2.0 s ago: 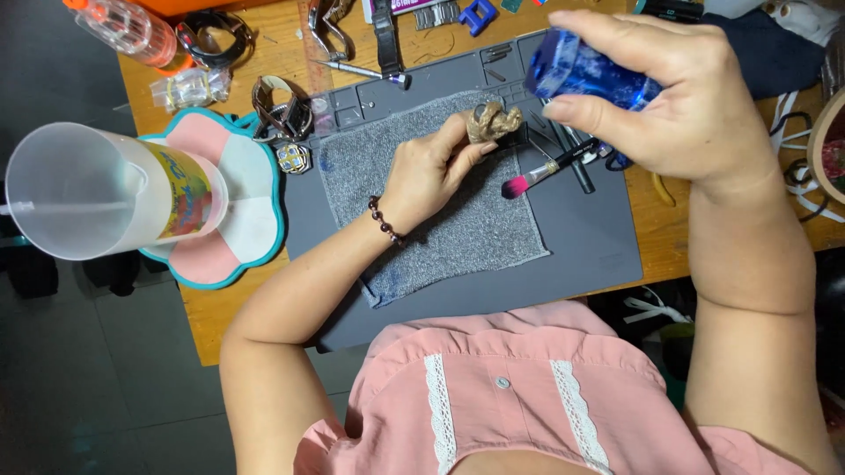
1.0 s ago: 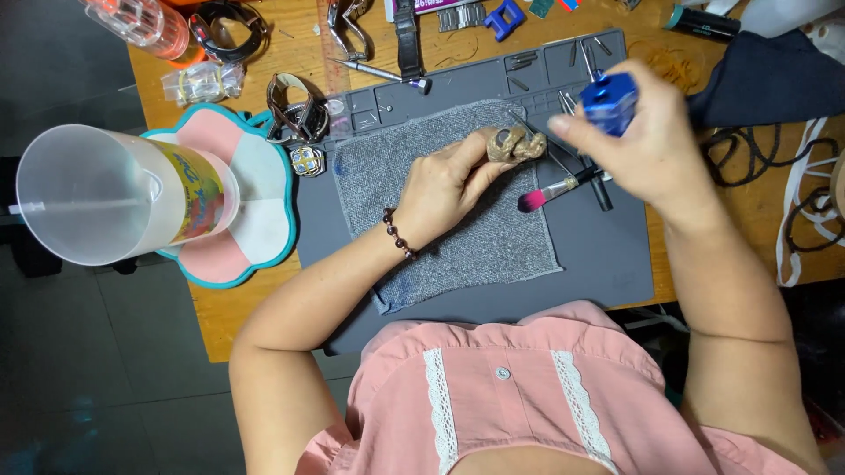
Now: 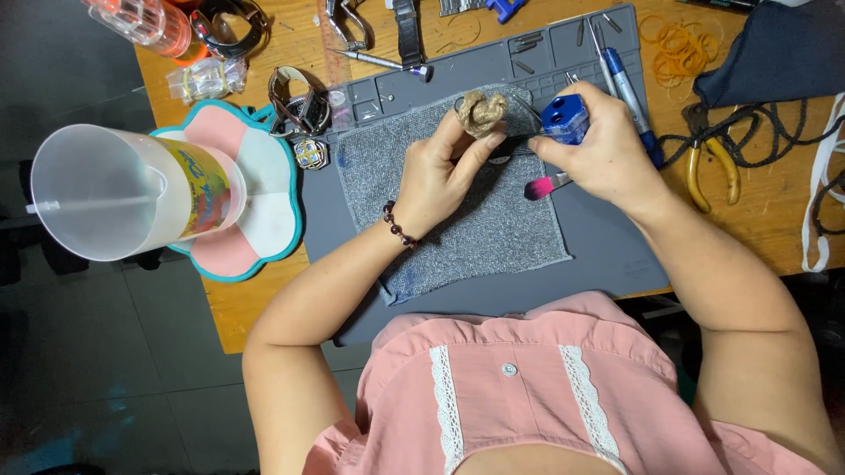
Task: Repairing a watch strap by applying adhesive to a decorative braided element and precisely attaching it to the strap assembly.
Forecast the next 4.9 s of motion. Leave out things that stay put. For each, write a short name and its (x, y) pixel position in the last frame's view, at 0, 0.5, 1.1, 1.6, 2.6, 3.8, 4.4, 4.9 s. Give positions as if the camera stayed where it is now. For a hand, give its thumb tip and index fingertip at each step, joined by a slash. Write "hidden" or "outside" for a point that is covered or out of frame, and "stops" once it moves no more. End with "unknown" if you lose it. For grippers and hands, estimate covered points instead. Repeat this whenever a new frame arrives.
twine-wrapped metal punch: (481, 115) (494, 121) (498, 130) (496, 134) (455, 95) (519, 130) hidden hidden
blue plastic block tool: (565, 120) (564, 121) (542, 94) (529, 95) (561, 123) (608, 92) (517, 129) (526, 107)
left hand: (494, 140)/(495, 112) (500, 147)/(498, 124) (508, 150)/(505, 120) (507, 151)/(504, 121) (480, 124)/(477, 100) (507, 146)/(507, 121) (506, 150)/(500, 121) (502, 148)/(492, 138)
right hand: (530, 142)/(550, 122) (530, 142)/(552, 123) (513, 128)/(524, 30) (494, 134)/(507, 50) (528, 142)/(550, 110) (576, 109)/(574, 70) (495, 145)/(492, 56) (501, 150)/(502, 40)

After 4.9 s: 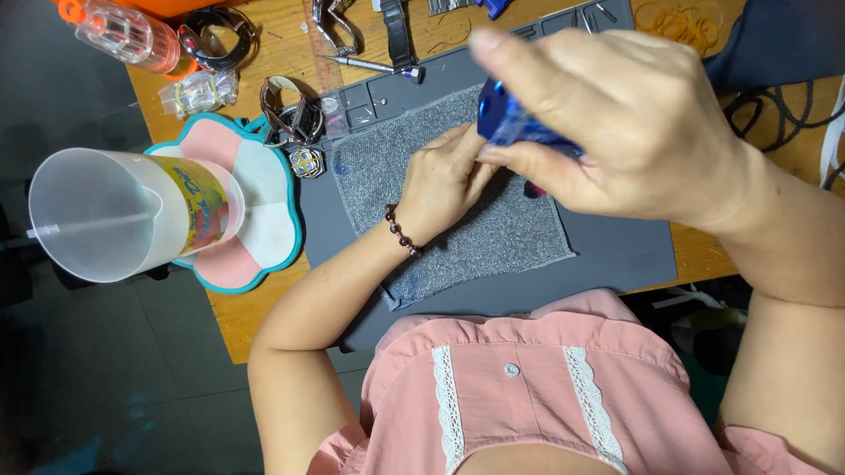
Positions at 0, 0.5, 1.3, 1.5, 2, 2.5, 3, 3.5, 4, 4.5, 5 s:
twine-wrapped metal punch: hidden (509, 133) (497, 134) (498, 133) (493, 127) (521, 140) (518, 139) (515, 137) (523, 146) (501, 131) (435, 138)
blue plastic block tool: (515, 121) (562, 119) (556, 119) (556, 119) (557, 118) (588, 95) (530, 120) (574, 76) (557, 119) (556, 116) (549, 115)
long black watch strap: hidden hidden hidden hidden (520, 140) hidden hidden hidden hidden hidden (499, 144)
left hand: (498, 156)/(487, 146) (504, 153)/(500, 130) (504, 152)/(499, 129) (505, 152)/(498, 130) (503, 150)/(497, 125) (505, 156)/(506, 134) (502, 157)/(498, 133) (503, 155)/(500, 131) (510, 158)/(510, 130) (495, 151)/(494, 126) (465, 154)/(469, 142)
right hand: (492, 165)/(487, 57) (533, 142)/(546, 106) (528, 136)/(544, 99) (528, 136)/(545, 100) (530, 135)/(545, 100) (554, 108)/(554, 83) (496, 154)/(484, 66) (527, 119)/(545, 44) (530, 145)/(545, 91) (521, 143)/(542, 92) (524, 140)/(537, 94)

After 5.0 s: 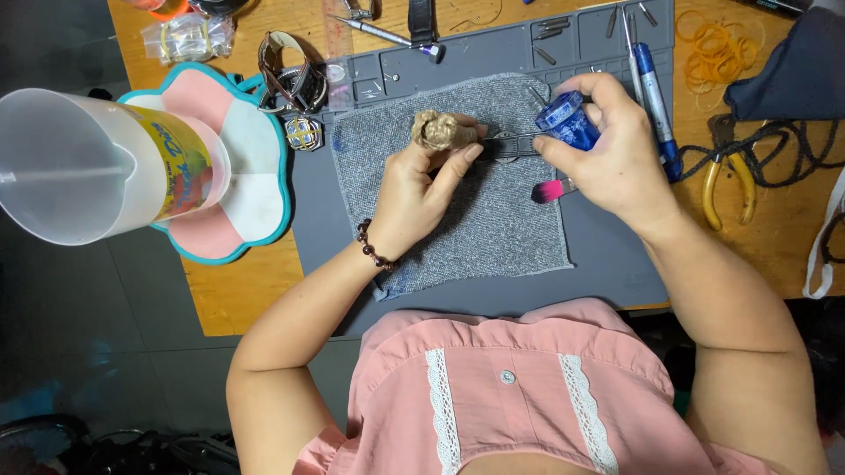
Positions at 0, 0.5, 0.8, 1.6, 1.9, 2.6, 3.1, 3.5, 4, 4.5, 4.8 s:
twine-wrapped metal punch: (445, 132) (453, 126) (450, 125) (406, 180) (363, 216) (415, 188) (456, 180) (445, 131) (427, 135) (381, 121) (382, 132)
blue plastic block tool: (568, 121) (567, 122) (568, 121) (578, 181) (502, 74) (603, 129) (596, 114) (581, 139) (518, 161) (506, 165) (518, 164)
long black watch strap: (511, 146) (513, 146) (513, 146) (499, 142) (506, 147) (528, 160) (523, 128) (503, 146) (487, 163) (475, 155) (483, 171)
short black strap with beige lining: hidden hidden hidden (438, 166) (438, 166) (438, 166) (438, 166) (438, 166) (438, 166) (426, 121) (443, 134)
left hand: (475, 154)/(480, 141) (484, 147)/(492, 132) (482, 147)/(492, 132) (426, 209)/(441, 200) (401, 240)/(402, 212) (434, 226)/(444, 190) (473, 217)/(466, 212) (464, 165)/(427, 178) (443, 175)/(448, 161) (402, 152)/(382, 169) (419, 172)/(422, 142)
right hand: (537, 144)/(559, 97) (536, 144)/(557, 99) (537, 144)/(557, 99) (553, 207)/(556, 151) (480, 124)/(490, 68) (557, 120)/(588, 94) (555, 109)/(580, 83) (553, 153)/(561, 120) (509, 159)/(505, 143) (505, 174)/(491, 143) (505, 171)/(501, 153)

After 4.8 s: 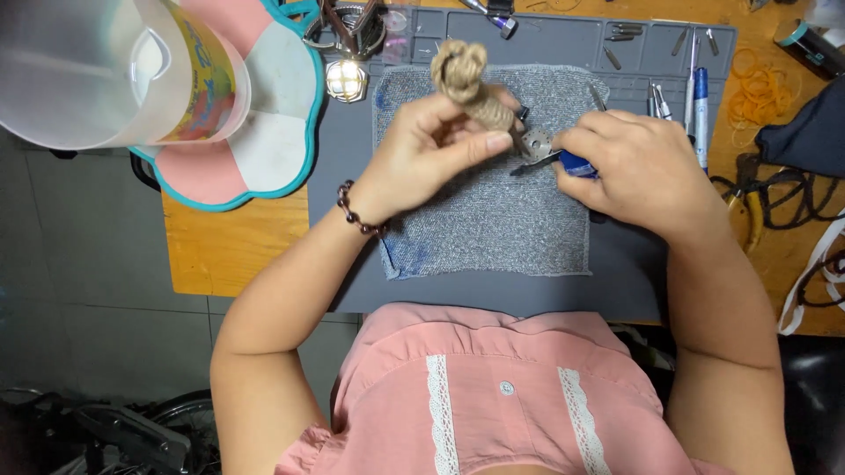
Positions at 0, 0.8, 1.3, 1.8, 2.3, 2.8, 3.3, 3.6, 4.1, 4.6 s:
twine-wrapped metal punch: (475, 95) (490, 106) (505, 83) (506, 81) (507, 81) (510, 83) (509, 82) (510, 83) (510, 81) (517, 87)
blue plastic block tool: (577, 162) (612, 128) (602, 119) stops
long black watch strap: (536, 164) (555, 144) stops
short black strap with beige lining: (519, 115) hidden hidden hidden hidden hidden hidden hidden hidden (509, 89)
left hand: (506, 147)/(515, 116) (522, 141)/(530, 112) (525, 126)/(531, 96) (528, 124)/(530, 101) (531, 126)/(533, 98) (533, 129)/(535, 101) (531, 128)/(536, 101) (532, 128)/(537, 102) (533, 129)/(536, 101) (535, 131)/(536, 114)
right hand: (562, 167)/(561, 148) (569, 145)/(583, 123) (570, 139)/(574, 118) stops

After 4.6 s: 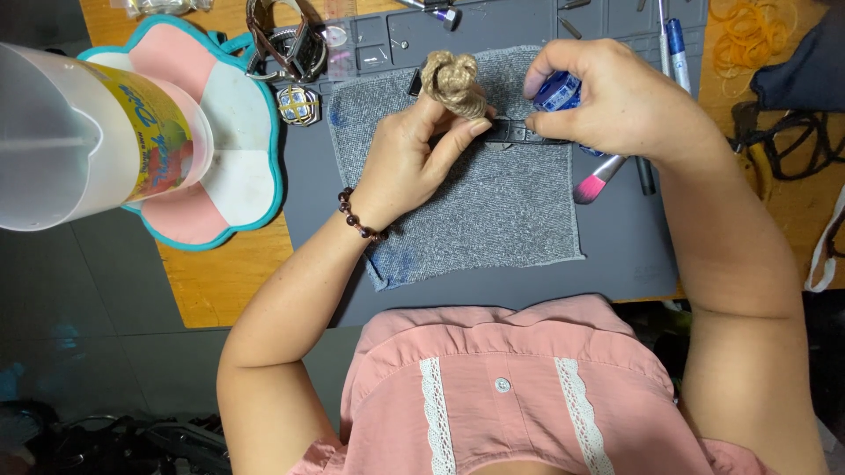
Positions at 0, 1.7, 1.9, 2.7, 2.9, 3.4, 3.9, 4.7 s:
twine-wrapped metal punch: (454, 86) (527, 114) (509, 131) (510, 141) (512, 135) (517, 121) (443, 78) (455, 86)
blue plastic block tool: (558, 95) hidden (563, 114) (565, 120) (555, 111) (606, 78) (608, 84) (621, 81)
long black watch strap: (512, 132) hidden hidden hidden hidden (555, 118) (523, 126) (532, 126)
left hand: (481, 128)/(481, 109) (512, 141)/(508, 104) (510, 143)/(505, 106) (511, 142)/(508, 110) (503, 140)/(504, 112) (499, 141)/(503, 106) (483, 122)/(479, 101) (488, 129)/(479, 109)

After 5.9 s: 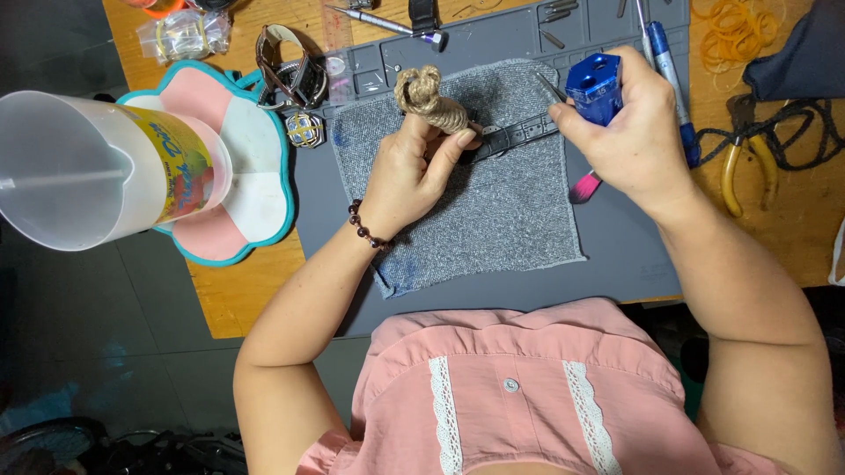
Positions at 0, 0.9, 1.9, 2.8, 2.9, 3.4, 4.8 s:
twine-wrapped metal punch: (430, 102) (432, 104) (468, 121) (500, 132) (498, 131) (493, 135) (465, 118)
blue plastic block tool: (594, 88) (593, 90) (595, 87) (554, 117) (540, 113) (533, 114) (583, 85)
left hand: (465, 140)/(458, 123) (468, 142)/(461, 124) (483, 152)/(474, 118) (497, 148)/(487, 129) (496, 147)/(488, 129) (495, 149)/(490, 126) (479, 147)/(464, 100)
right hand: (553, 107)/(584, 90) (554, 107)/(584, 90) (558, 107)/(586, 88) (525, 156)/(539, 50) (529, 163)/(555, 41) (520, 153)/(533, 50) (550, 114)/(582, 73)

